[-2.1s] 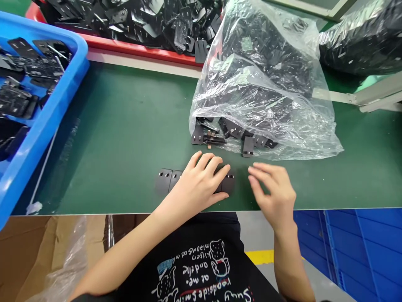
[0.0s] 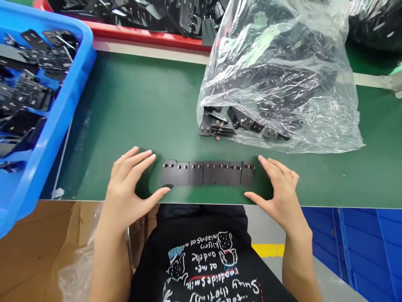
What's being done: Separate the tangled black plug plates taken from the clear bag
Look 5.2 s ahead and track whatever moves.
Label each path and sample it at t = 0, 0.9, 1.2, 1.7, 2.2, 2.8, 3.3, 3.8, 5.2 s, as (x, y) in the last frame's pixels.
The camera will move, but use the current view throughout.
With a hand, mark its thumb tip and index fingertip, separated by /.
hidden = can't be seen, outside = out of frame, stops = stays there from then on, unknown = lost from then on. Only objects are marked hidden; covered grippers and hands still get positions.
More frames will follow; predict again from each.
black two-pin plug plate: (169, 173) (169, 173) (169, 173) (169, 173) (169, 173) (169, 173) (169, 173) (178, 177) hidden
black two-pin plug plate: (182, 173) (182, 173) (182, 173) (182, 173) (182, 173) (182, 173) (182, 173) (182, 173) (171, 180)
black two-pin plug plate: (209, 173) (197, 166) hidden hidden hidden hidden hidden hidden hidden
black two-pin plug plate: (222, 173) (222, 173) (222, 173) (216, 176) (212, 176) stops
black two-pin plug plate: (235, 173) (235, 173) (235, 173) (230, 175) (226, 177) stops
black two-pin plug plate: (248, 174) (248, 174) (248, 174) (244, 177) (239, 177) stops
left hand: (165, 183)/(159, 158) (165, 188)/(160, 165) (162, 188)/(157, 166) (166, 182)/(164, 167) (165, 183)/(163, 158) (177, 185)/(175, 160) (180, 185)/(176, 160) (190, 185)/(189, 163) (174, 191)/(172, 168)
right hand: (249, 188)/(261, 161) (196, 168)/(182, 149) unknown

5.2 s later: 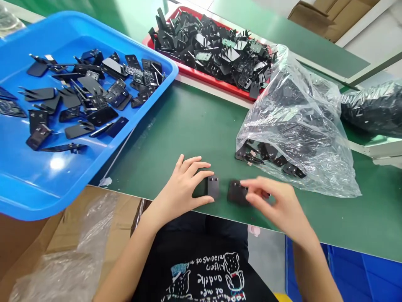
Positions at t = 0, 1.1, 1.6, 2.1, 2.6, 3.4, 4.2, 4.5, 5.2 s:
black two-pin plug plate: (213, 188) (259, 229) (261, 228) (261, 233) (261, 232) hidden hidden hidden hidden
black two-pin plug plate: (234, 191) (234, 191) (234, 191) (234, 191) (234, 191) (234, 191) (246, 216) (262, 234) (266, 225)
left hand: (213, 198)/(215, 178) (269, 266)/(264, 205) (272, 265)/(269, 205) (275, 274)/(268, 209) (273, 273)/(267, 208) (166, 160)/(147, 129) (249, 238)/(252, 202) (273, 278)/(271, 214) (285, 281)/(281, 204)
right hand: (245, 192)/(239, 187) (270, 236)/(267, 251) (272, 240)/(269, 255) (271, 240)/(269, 257) (270, 238)/(269, 257) (265, 228)/(256, 235) (262, 220)/(250, 224) (271, 225)/(258, 242) (284, 221)/(278, 248)

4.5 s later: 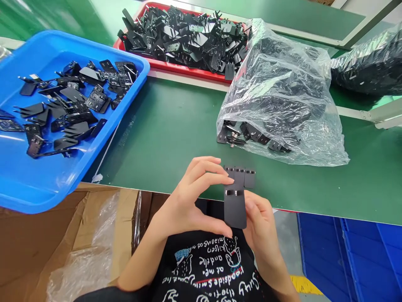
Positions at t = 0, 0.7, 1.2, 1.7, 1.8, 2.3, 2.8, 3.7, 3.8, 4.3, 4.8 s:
black two-pin plug plate: (235, 208) (232, 198) (231, 197) (231, 196) (231, 195) (232, 194) (232, 191) hidden hidden hidden hidden
black two-pin plug plate: (229, 173) (229, 173) (229, 173) (229, 173) (229, 173) (229, 173) (229, 173) (229, 173) (229, 173) (227, 176) (230, 182)
left hand: (236, 242)/(233, 185) (236, 239)/(231, 171) (231, 240)/(229, 173) (230, 240)/(229, 175) (232, 239)/(229, 176) (234, 237)/(227, 176) (234, 234)/(228, 174) (112, 140)/(51, 113) (154, 153)/(142, 134) (218, 188)/(221, 166) (228, 203)/(231, 164)
right hand: (241, 198)/(233, 216) (242, 189)/(242, 215) (243, 188)/(240, 214) (242, 188)/(237, 213) (242, 187)/(239, 212) (240, 186)/(239, 210) (240, 184)/(239, 209) (249, 181)/(240, 182) (248, 179)/(242, 174) (225, 183)/(226, 161) (226, 202)/(232, 169)

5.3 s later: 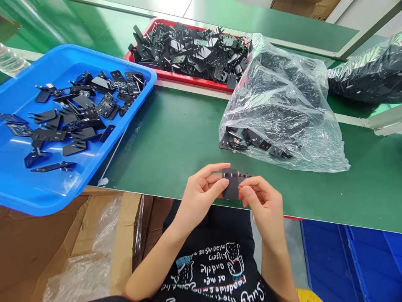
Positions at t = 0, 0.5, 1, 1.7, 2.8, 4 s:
black two-pin plug plate: (231, 184) (243, 190) (242, 191) (240, 190) (241, 190) hidden
left hand: (232, 180)/(233, 167) (242, 210)/(243, 169) (239, 210)/(239, 175) (238, 211)/(237, 177) (239, 209)/(234, 176) (186, 163)/(196, 157)
right hand: (242, 186)/(239, 192) (250, 185)/(249, 201) (250, 185)/(246, 204) (249, 183)/(245, 205) (248, 183)/(244, 204) (252, 186)/(257, 170)

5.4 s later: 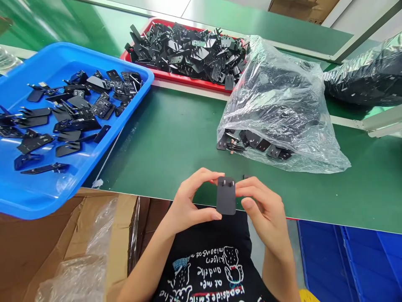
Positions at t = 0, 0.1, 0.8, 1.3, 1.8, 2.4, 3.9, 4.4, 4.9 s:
black two-pin plug plate: (226, 195) (227, 195) (226, 194) (190, 1) hidden hidden hidden hidden hidden
black two-pin plug plate: (246, 178) (246, 178) (246, 178) (246, 178) (247, 183) (226, 189) (234, 189) (234, 191) (218, 185)
left hand: (224, 222)/(225, 177) (224, 222)/(226, 177) (223, 218)/(226, 176) (207, 66)/(195, 35) (208, 185)/(214, 179) (222, 185)/(236, 196) (234, 206)/(232, 184) (234, 206)/(231, 186) (216, 196)/(211, 174)
right hand: (241, 199)/(232, 201) (236, 198)/(234, 213) (234, 194)/(237, 214) (248, 193)/(239, 197) (241, 190)/(245, 173) (222, 204)/(228, 173) (227, 203)/(231, 183) (227, 205)/(230, 184) (226, 207)/(228, 180)

